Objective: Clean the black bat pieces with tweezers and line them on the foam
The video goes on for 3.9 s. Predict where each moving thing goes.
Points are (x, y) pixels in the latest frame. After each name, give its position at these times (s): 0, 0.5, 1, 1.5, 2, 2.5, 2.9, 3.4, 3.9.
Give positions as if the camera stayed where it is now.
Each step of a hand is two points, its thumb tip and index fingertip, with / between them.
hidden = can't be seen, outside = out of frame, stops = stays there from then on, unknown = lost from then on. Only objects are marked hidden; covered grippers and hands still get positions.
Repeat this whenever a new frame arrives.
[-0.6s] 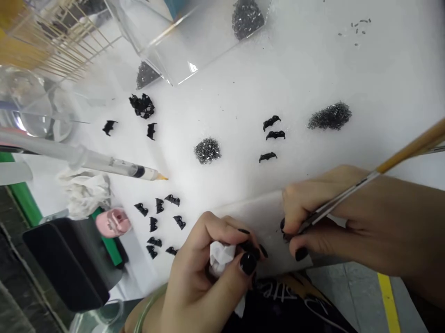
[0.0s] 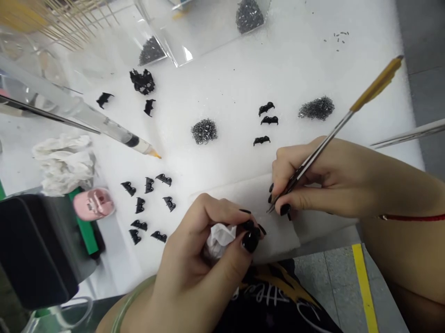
metal tweezers with yellow end: (335, 132) (336, 128) (335, 129) (337, 129) (336, 136) (348, 131) (352, 134) (351, 132) (347, 137)
left hand: (246, 228)/(245, 228) (249, 227)/(245, 226) (248, 223)/(244, 222) (251, 226)/(236, 213) (243, 228)/(241, 222) stops
right hand: (274, 206)/(280, 201) (272, 202)/(279, 196) (268, 202)/(275, 198) (266, 207)/(272, 202) (268, 213)/(275, 206) (272, 202)/(277, 204) (274, 204)/(278, 206) (274, 204)/(282, 207) (272, 210)/(276, 211)

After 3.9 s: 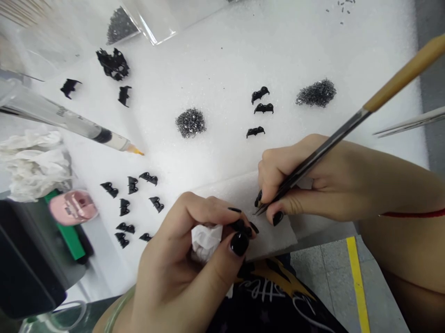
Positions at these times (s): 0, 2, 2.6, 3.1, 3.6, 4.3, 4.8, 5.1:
metal tweezers with yellow end: (351, 124) (355, 129) (345, 132) (336, 116) (360, 83) (357, 87) (360, 92) (357, 94)
crumpled white tissue: (206, 242) hidden hidden (208, 228) (212, 235) stops
black bat piece: (238, 227) hidden hidden (233, 211) stops
right hand: (267, 208)/(270, 209) (267, 184)/(274, 181) (267, 181)/(275, 179) (263, 180)/(279, 172) (261, 184)/(273, 179) (257, 188)/(273, 184) (252, 185)/(269, 180) (256, 187)/(276, 184)

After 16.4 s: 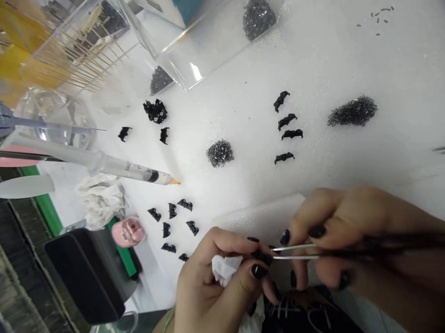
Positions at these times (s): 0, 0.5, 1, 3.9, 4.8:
metal tweezers with yellow end: (362, 250) (358, 256) (353, 263) (379, 209) (377, 206)
right hand: (316, 275)/(320, 262) (303, 263)/(305, 267) (301, 318)/(302, 292) (305, 216)/(304, 221) (300, 216)/(300, 219)

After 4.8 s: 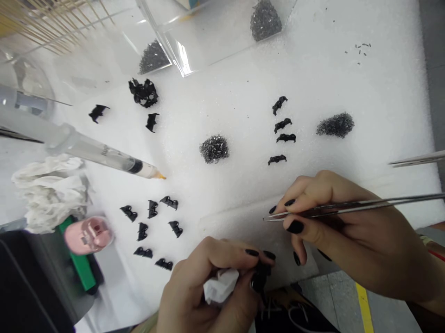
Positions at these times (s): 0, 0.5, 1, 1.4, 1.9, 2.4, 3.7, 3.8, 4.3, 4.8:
metal tweezers with yellow end: (358, 206) (359, 199) (361, 235) (348, 255) (347, 259) (354, 253) (356, 230) (354, 229) (357, 225) (357, 217)
right hand: (290, 216)/(291, 218) (294, 214)/(299, 221) (300, 245)/(324, 241) (282, 268)/(306, 266) (283, 265)/(302, 276) (291, 270)/(316, 270) (291, 259)/(306, 256) (290, 257)/(303, 251) (288, 242)/(298, 244) (288, 246)/(296, 246)

